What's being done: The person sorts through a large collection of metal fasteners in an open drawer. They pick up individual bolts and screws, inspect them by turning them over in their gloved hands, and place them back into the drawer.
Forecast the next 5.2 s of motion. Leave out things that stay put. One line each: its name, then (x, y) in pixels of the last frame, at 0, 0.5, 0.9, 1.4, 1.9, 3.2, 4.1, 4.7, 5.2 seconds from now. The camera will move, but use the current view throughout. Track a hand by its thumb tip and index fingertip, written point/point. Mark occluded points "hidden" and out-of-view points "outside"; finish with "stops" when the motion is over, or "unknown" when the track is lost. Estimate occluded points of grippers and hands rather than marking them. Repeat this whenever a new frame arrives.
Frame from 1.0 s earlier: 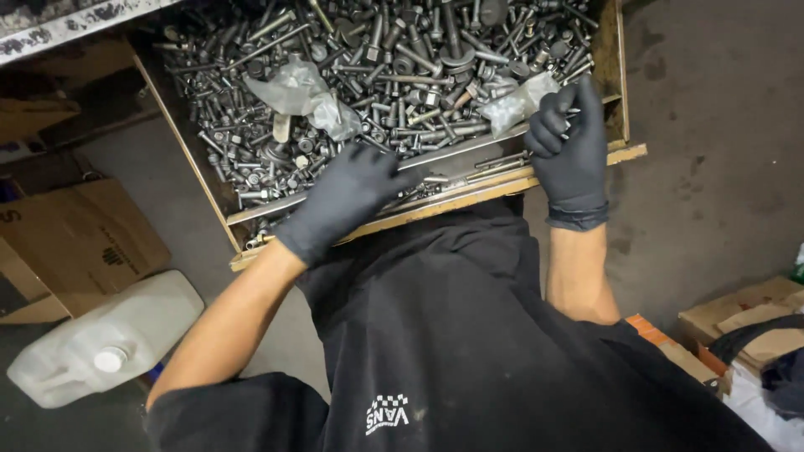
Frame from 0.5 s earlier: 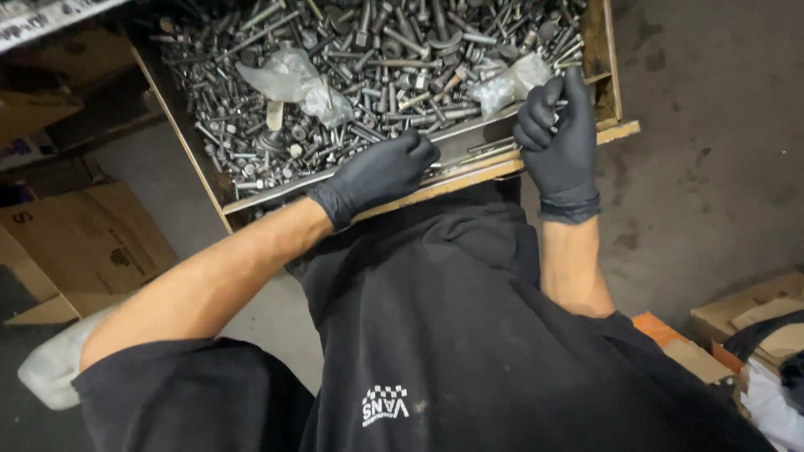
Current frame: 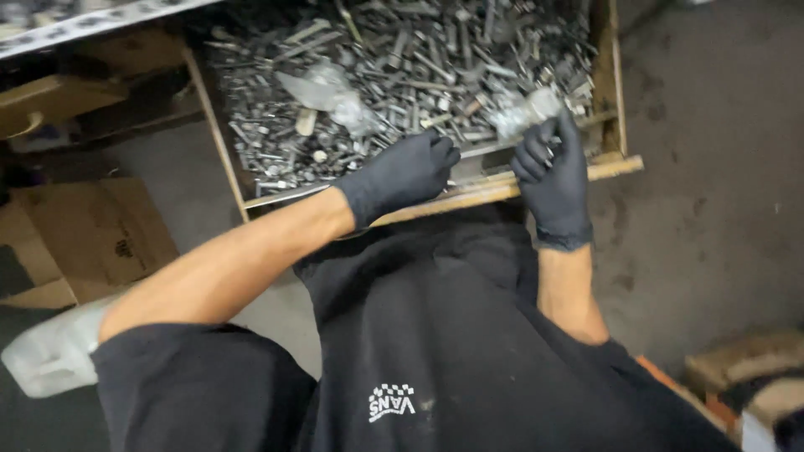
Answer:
handful of small silver bolts: (550, 149) (503, 122) (411, 103) hidden hidden hidden hidden hidden hidden
left hand: (448, 178)/(441, 163) (2, 24)/outside (136, 106)/(135, 101) (209, 113)/(169, 66) (358, 192)/(356, 183) (419, 192)/(422, 175) (389, 196)/(385, 188) (388, 190)/(390, 188) (404, 195)/(403, 187)
right hand: (562, 111)/(542, 140) (515, 81)/(498, 104) (440, 56)/(400, 64) outside (357, 79)/(347, 77) (446, 183)/(443, 177) (439, 191)/(426, 181) (428, 187)/(423, 186) (441, 190)/(430, 184)

